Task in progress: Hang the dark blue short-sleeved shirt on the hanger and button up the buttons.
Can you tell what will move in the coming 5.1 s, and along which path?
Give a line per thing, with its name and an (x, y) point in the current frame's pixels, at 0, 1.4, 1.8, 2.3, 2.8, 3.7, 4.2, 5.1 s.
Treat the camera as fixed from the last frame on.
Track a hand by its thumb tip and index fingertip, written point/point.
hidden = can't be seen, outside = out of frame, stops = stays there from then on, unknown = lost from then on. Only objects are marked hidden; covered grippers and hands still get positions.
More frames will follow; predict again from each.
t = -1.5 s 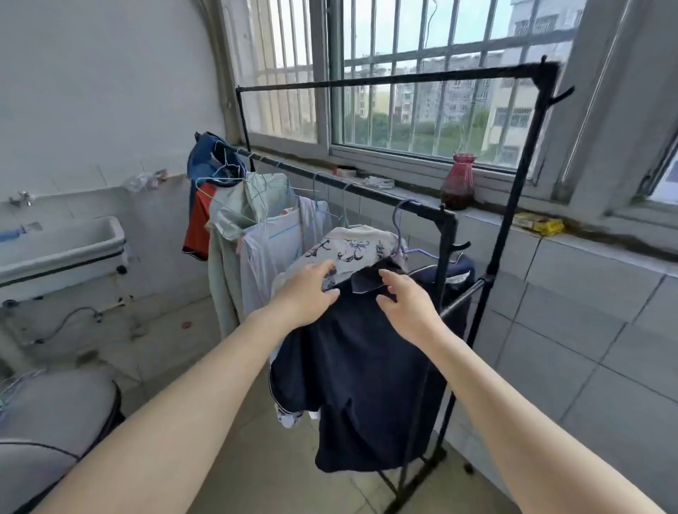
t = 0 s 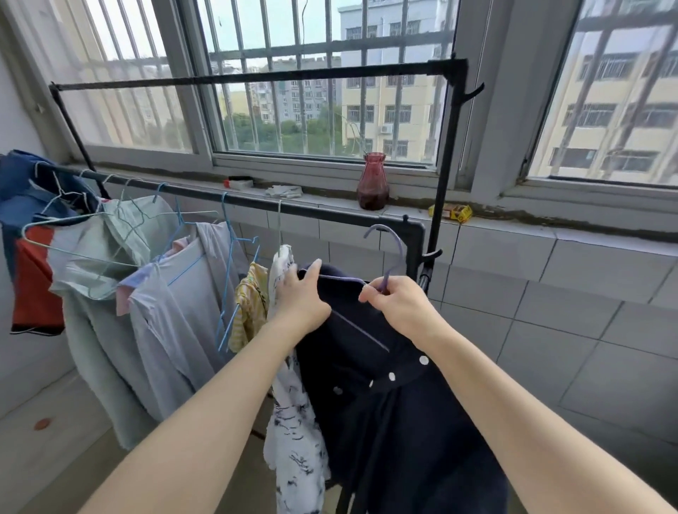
dark blue short-sleeved shirt: (397, 408) (301, 427) (275, 414) (323, 405) (331, 413) outside outside outside
purple hanger: (376, 288) (381, 282) (385, 319) (381, 316) (377, 318) (367, 301) stops
left hand: (319, 305)/(315, 260) (293, 304)/(289, 308) (281, 287)/(279, 289) (295, 281)/(301, 287) (299, 289)/(309, 291) (222, 442)/(218, 433) (192, 413)/(205, 416) (173, 480)/(160, 480)
right hand: (364, 285)/(359, 300) (376, 228)/(363, 248) (369, 278)/(372, 295) (372, 268)/(364, 263) (371, 289)/(369, 288) (218, 387)/(212, 364) (227, 472)/(229, 442) (195, 398)/(186, 420)

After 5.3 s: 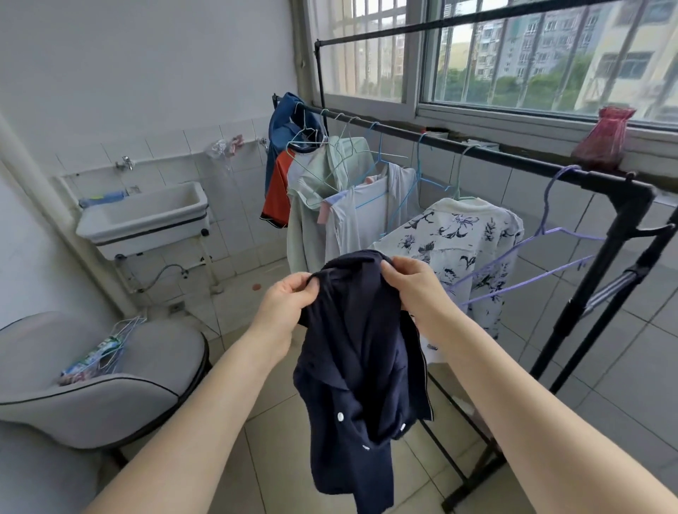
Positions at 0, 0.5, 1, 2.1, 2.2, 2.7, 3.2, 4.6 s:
dark blue short-sleeved shirt: (358, 376) (327, 375) (355, 379) (312, 355) (317, 357) (364, 364) (325, 368) (336, 362)
left hand: (320, 284)/(330, 286) (317, 256)/(329, 256) (348, 310)/(342, 299) (265, 243)/(277, 252) (266, 257)/(276, 263) (313, 279)/(325, 281) (324, 241)/(336, 252) (329, 230)/(345, 237)
right hand: (377, 260)/(374, 279) (357, 289)/(365, 291) (358, 255)/(358, 260) (368, 264)/(357, 270) (365, 259)/(355, 268) (373, 233)/(375, 253) (341, 312)/(360, 311) (353, 285)/(369, 292)

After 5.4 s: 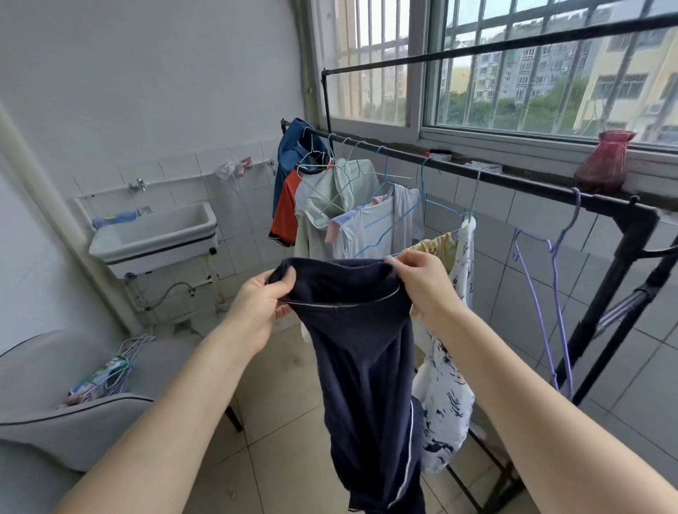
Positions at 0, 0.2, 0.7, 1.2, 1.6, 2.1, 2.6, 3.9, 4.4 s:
dark blue short-sleeved shirt: (366, 376) (370, 385) (340, 378) (329, 363) (366, 383) (332, 381) (336, 356) (318, 351) (365, 387)
left hand: (299, 273)/(302, 272) (321, 267)/(328, 267) (329, 255)/(336, 256) (294, 238)/(300, 239) (341, 324)/(344, 313) (324, 266)/(334, 272) (272, 267)/(276, 277) (261, 254)/(273, 266) (350, 314)/(351, 301)
right hand: (384, 258)/(385, 273) (370, 254)/(376, 249) (363, 282)/(366, 250) (357, 315)/(350, 324) (356, 251)/(353, 263) (339, 320)/(362, 321) (398, 260)/(400, 260) (369, 282)/(373, 287) (349, 255)/(354, 264)

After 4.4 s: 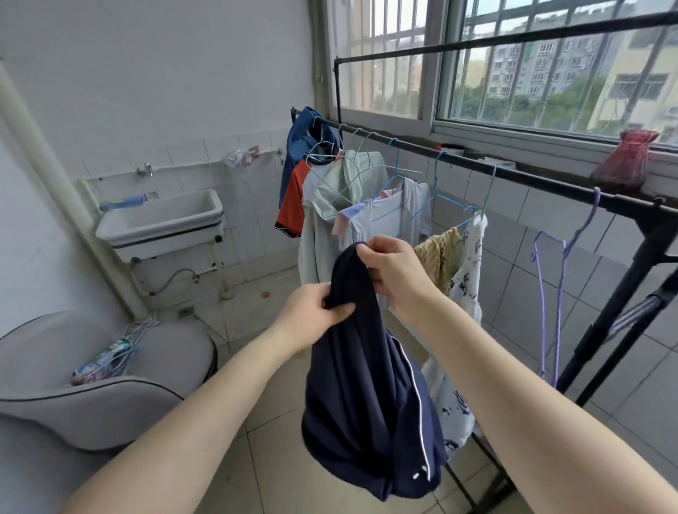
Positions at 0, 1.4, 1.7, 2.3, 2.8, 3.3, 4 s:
dark blue short-sleeved shirt: (369, 382) (346, 378) (345, 355) (334, 349) (363, 358) (385, 383) (339, 371)
left hand: (357, 307)/(358, 294) (330, 266)/(325, 288) (300, 258)/(311, 262) (291, 231)/(306, 231) (258, 271)/(265, 273) (356, 299)/(359, 302) (349, 235)/(354, 241)
right hand: (358, 248)/(363, 257) (355, 322)/(367, 303) (396, 282)/(391, 269) (363, 319)/(372, 310) (396, 249)/(381, 262) (385, 239)/(377, 257) (366, 266)/(380, 277)

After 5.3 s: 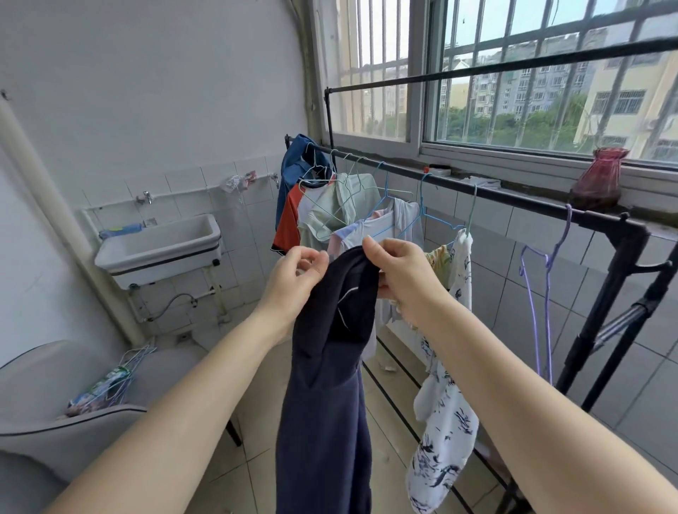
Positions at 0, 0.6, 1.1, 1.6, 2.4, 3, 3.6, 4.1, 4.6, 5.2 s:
dark blue short-sleeved shirt: (328, 392) (370, 394) (340, 379) (337, 379) (327, 382) (327, 383) (352, 391) (310, 360) (332, 382) (357, 395)
left hand: (329, 252)/(328, 261) (315, 254)/(325, 253) (319, 241)/(332, 252) (299, 239)/(310, 244) (307, 243)/(323, 252) (259, 232)/(263, 252) (316, 260)/(325, 261) (293, 232)/(299, 230) (248, 300)/(254, 273) (299, 253)/(306, 247)
right hand: (362, 239)/(363, 261) (344, 261)/(357, 263) (387, 255)/(378, 260) (369, 289)/(376, 262) (382, 303)/(363, 274) (333, 289)/(360, 305) (342, 297)/(348, 291) (377, 363)/(347, 329) (354, 283)/(349, 286) (361, 353)/(367, 351)

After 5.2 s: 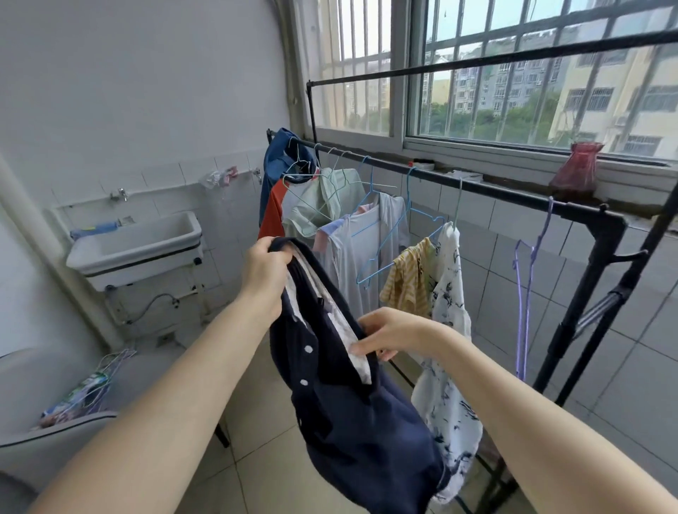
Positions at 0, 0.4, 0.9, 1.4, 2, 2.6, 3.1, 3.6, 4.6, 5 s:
dark blue short-sleeved shirt: (350, 392) (321, 358) (329, 390) (313, 380) (300, 374) (302, 386) (304, 387) (303, 351) (412, 356) (429, 359)
purple hanger: (527, 291) (527, 291) (527, 291) (527, 291) (527, 291) (527, 291) (527, 291) (527, 291) (528, 295) (530, 326)
left hand: (287, 250)/(295, 243) (294, 272)/(285, 264) (342, 315)/(333, 306) (323, 292)/(317, 282) (314, 266)/(314, 265) (310, 301)/(317, 283) (225, 284)/(226, 298) (244, 248)/(253, 240) (408, 236)/(409, 247) (412, 248)/(417, 251)
right hand: (352, 349)/(359, 347) (380, 293)/(379, 307) (351, 259)/(348, 265) (323, 300)/(334, 301) (300, 339)/(291, 334) (322, 273)/(326, 273) (364, 255)/(355, 257) (374, 229)/(367, 236) (518, 294)/(518, 279) (520, 274)/(536, 269)

